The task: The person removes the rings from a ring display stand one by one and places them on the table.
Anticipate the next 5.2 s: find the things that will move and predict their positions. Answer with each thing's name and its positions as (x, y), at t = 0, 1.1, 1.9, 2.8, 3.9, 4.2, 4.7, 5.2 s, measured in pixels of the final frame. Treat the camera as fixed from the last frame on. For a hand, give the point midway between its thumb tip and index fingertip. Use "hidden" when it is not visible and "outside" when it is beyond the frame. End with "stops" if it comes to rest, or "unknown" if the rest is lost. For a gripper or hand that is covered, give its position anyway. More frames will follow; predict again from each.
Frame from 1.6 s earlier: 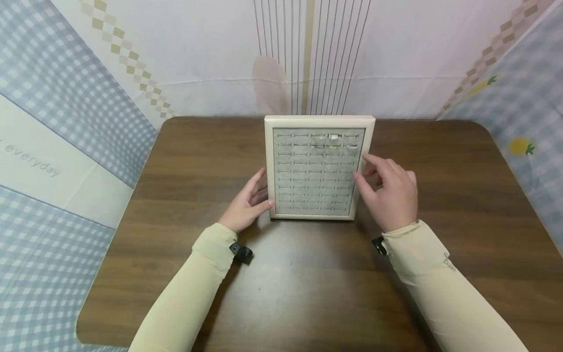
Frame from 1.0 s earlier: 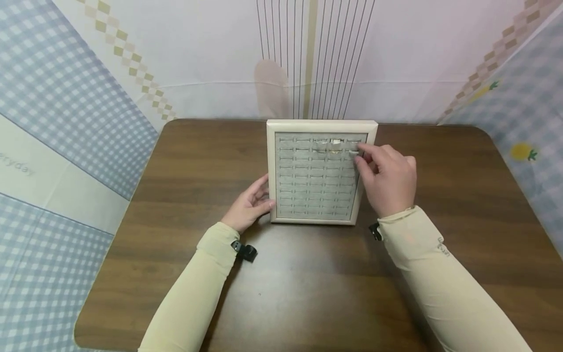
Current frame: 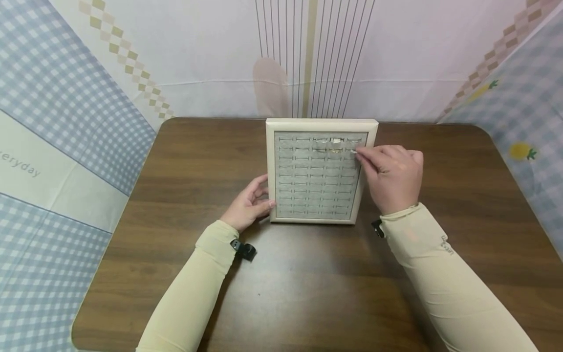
silver band ring: (354, 152) (386, 193) (393, 209) (398, 211) stops
thin silver ring: (354, 140) (354, 140) (354, 140) (354, 140) (353, 140) (355, 140) (365, 149) (391, 176)
right hand: (358, 148) (390, 196) (395, 212) (389, 183) (358, 138) (359, 138) (370, 150) (390, 180)

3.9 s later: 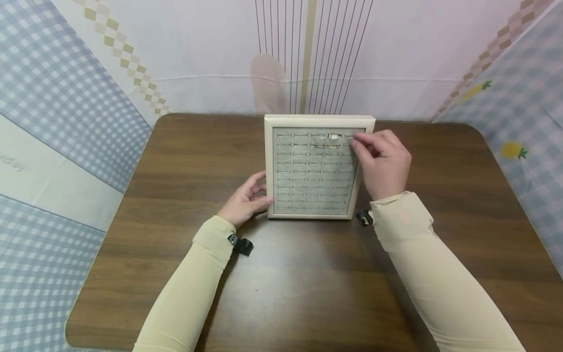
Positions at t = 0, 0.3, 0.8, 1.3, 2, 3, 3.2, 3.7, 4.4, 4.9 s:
thin silver ring: (351, 137) (353, 137) (363, 146) (387, 173) (401, 210) (407, 216) (407, 216) hidden hidden hidden
right hand: (356, 135) (357, 135) (368, 147) (386, 178) (405, 211) (404, 204) (397, 193) (378, 170) (345, 150) (335, 147)

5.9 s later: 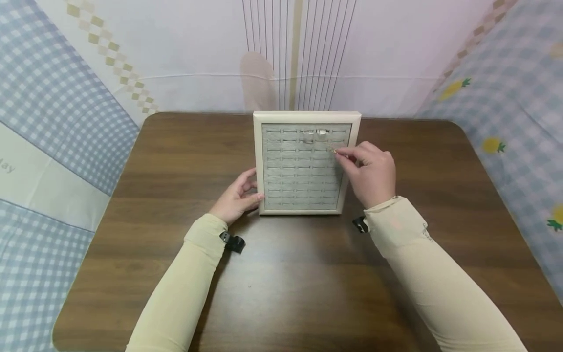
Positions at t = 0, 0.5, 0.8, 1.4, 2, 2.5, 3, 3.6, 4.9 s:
gold ring: (333, 151) (366, 175) (379, 190) (377, 208) (377, 208) (376, 211) (376, 211) (376, 211) hidden
right hand: (337, 152) (365, 180) (377, 196) (378, 211) (376, 213) (380, 206) (374, 180) (349, 154) (324, 131)

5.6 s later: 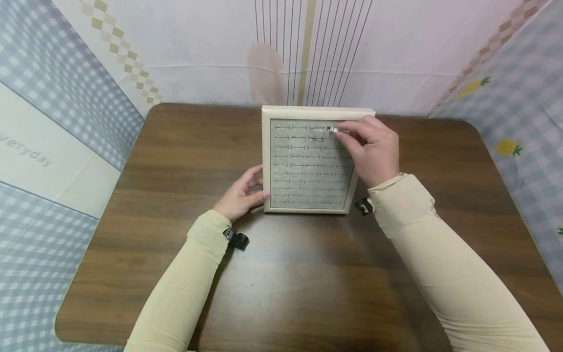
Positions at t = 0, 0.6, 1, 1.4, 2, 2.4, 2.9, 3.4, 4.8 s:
wide shiny silver ring: (333, 129) (333, 131) (336, 131) (362, 145) (393, 182) (395, 202) (397, 215) (399, 216) hidden
right hand: (338, 129) (338, 132) (339, 137) (363, 152) (393, 187) (397, 205) (396, 219) (390, 197) (322, 129)

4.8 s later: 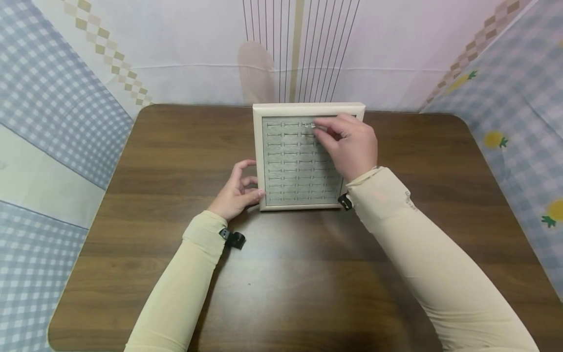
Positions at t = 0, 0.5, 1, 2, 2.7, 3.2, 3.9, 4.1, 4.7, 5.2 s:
ornate silver ring: (310, 125) (309, 126) (322, 124) (380, 197) (375, 198) stops
thin dark metal ring: (308, 135) (308, 135) (308, 135) (308, 135) (308, 135) (308, 135) (308, 135) (308, 135) (309, 135) (323, 139)
right hand: (315, 126) (315, 126) (328, 130) (386, 201) (373, 202) (365, 184) (335, 148) (324, 143) (314, 137) (329, 144)

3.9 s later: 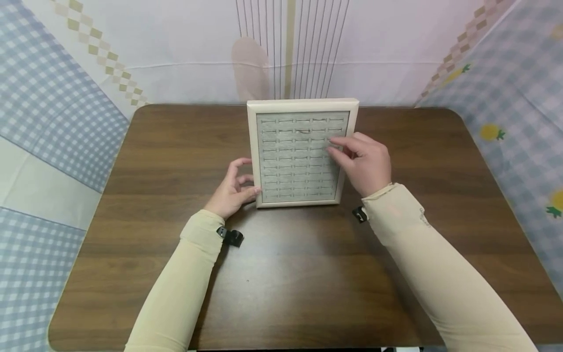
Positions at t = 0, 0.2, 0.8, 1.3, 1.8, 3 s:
thin dark metal ring: (304, 132) (304, 132) (303, 132) (317, 135) (351, 168) (366, 188)
right hand: (330, 144) (319, 139) (308, 133) (323, 140) (354, 173) (370, 187)

